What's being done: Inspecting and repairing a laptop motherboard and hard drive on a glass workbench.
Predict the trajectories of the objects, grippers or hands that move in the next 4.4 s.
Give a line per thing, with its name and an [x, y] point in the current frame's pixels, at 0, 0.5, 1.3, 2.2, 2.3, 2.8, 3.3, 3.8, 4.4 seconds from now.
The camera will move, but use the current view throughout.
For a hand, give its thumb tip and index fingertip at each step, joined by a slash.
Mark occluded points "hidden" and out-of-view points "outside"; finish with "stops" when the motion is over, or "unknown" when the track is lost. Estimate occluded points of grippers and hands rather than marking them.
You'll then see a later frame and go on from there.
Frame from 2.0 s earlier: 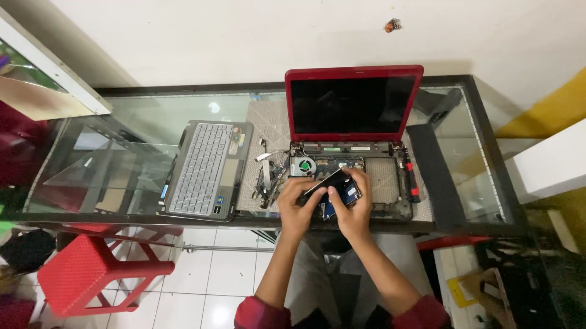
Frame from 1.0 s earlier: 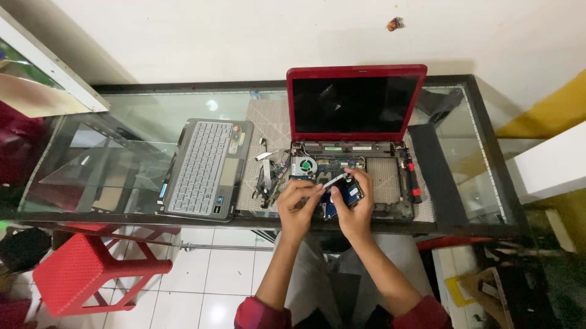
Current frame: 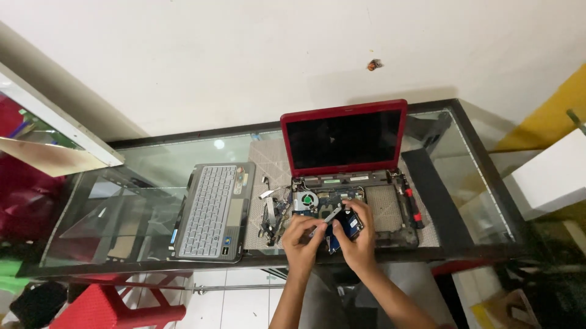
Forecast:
left hand: [326, 225]/[325, 222] [320, 222]/[319, 224] [327, 225]/[322, 220] [322, 223]/[315, 217] [323, 223]/[316, 220] [305, 217]/[305, 212] [331, 229]/[338, 231] [336, 231]/[339, 224] [343, 237]/[341, 225]
right hand: [336, 221]/[344, 203] [335, 220]/[343, 204] [336, 221]/[346, 205] [334, 223]/[344, 205] [332, 224]/[344, 205] [321, 235]/[338, 200] [326, 243]/[350, 194] [336, 228]/[360, 192] [337, 224]/[359, 191]

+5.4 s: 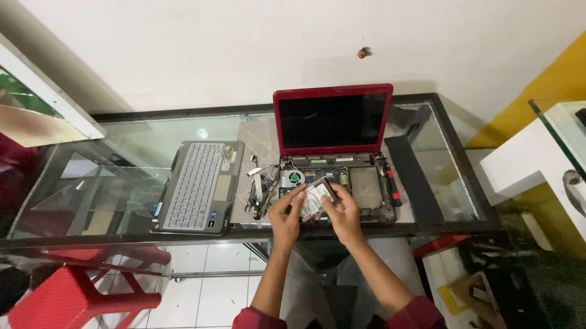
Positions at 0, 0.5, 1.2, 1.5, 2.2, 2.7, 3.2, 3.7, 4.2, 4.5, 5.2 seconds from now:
2.5-inch hard drive with metal bracket: [316, 198] [332, 198] [415, 177] stops
left hand: [303, 193]/[307, 185] [303, 195]/[305, 191] [316, 198]/[315, 196] [329, 206]/[330, 203] [325, 202]/[326, 201] [308, 195]/[310, 196] [309, 202]/[313, 198] stops
right hand: [322, 198]/[325, 186] [346, 197]/[349, 178] [415, 189]/[433, 177] [412, 189]/[417, 180] [342, 211]/[340, 208] [342, 210]/[341, 209] stops

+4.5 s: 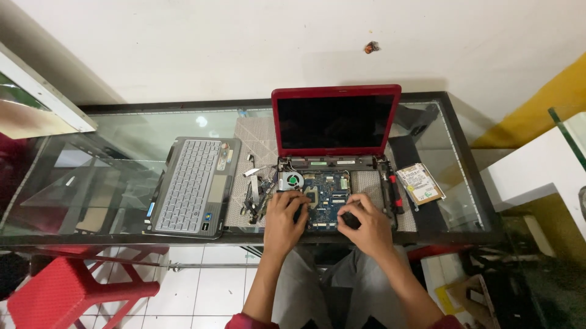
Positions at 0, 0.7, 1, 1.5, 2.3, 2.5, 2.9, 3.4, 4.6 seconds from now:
left hand: [305, 205]/[309, 203] [304, 204]/[310, 203] [304, 204]/[310, 203] [305, 204]/[310, 203] [306, 206]/[311, 203] [311, 212]/[313, 208] [308, 224]/[308, 224] [300, 223]/[301, 209] [283, 227]/[284, 214]
right hand: [339, 219]/[343, 217] [339, 217]/[344, 217] [338, 218]/[346, 219] [330, 227]/[324, 221] [327, 222]/[326, 220] [329, 225]/[328, 224] [337, 212]/[336, 214] stops

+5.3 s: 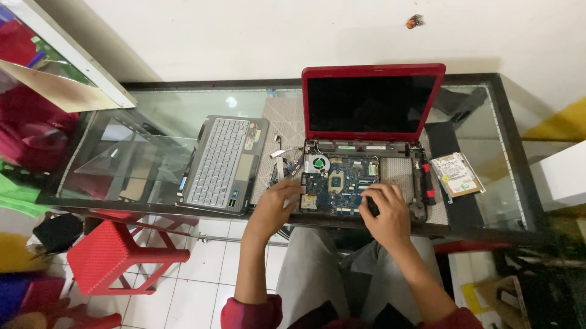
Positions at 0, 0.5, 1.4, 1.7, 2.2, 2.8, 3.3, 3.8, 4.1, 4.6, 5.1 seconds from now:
left hand: [299, 203]/[304, 194] [299, 204]/[305, 195] [297, 191]/[299, 184] [296, 184]/[297, 183] [280, 176]/[281, 173] [274, 188]/[273, 182] [290, 201]/[289, 192] [332, 195]/[334, 186] [330, 184]/[330, 171] [325, 166]/[326, 163] [314, 151]/[314, 147]
right hand: [364, 198]/[362, 198] [365, 197]/[362, 197] [365, 195]/[362, 196] [365, 196]/[362, 196] [366, 195]/[362, 195] [367, 195]/[362, 195] [363, 197]/[363, 193] [367, 193]/[368, 183] [367, 192]/[364, 184] [369, 193]/[366, 191] [370, 193]/[366, 193]

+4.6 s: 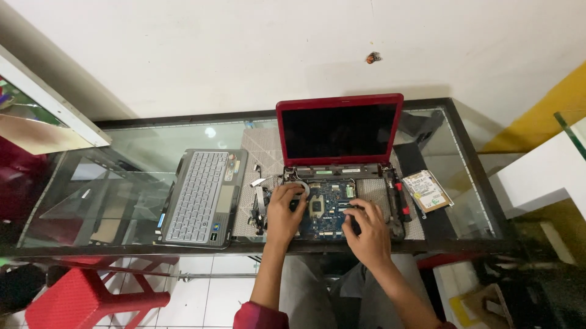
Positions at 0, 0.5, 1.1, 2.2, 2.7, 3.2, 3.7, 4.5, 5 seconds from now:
left hand: [304, 194]/[304, 191] [293, 180]/[292, 176] [296, 178]/[293, 177] [295, 165]/[293, 164] [353, 177]/[354, 162] [361, 169]/[358, 167] [358, 178]/[355, 171] [335, 212]/[340, 209] [353, 236]/[351, 217]
right hand: [349, 217]/[345, 215] [349, 216]/[346, 216] [349, 216]/[347, 217] [349, 217]/[346, 218] [351, 216]/[346, 216] [349, 216]/[344, 217] [348, 218]/[344, 219] [389, 206]/[386, 205] [381, 230]/[379, 228]

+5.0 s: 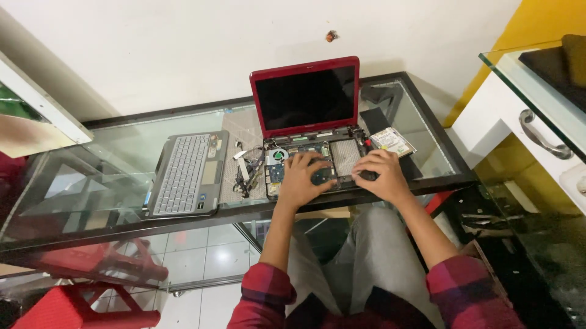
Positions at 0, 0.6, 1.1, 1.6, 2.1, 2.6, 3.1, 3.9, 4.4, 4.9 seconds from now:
left hand: [333, 182]/[329, 166] [332, 181]/[331, 173] [331, 181]/[330, 177] [341, 182]/[333, 163] [344, 179]/[321, 161] [339, 180]/[326, 163] [338, 182]/[332, 172] [280, 157]/[272, 152] [279, 154]/[274, 152] [288, 160]/[278, 156]

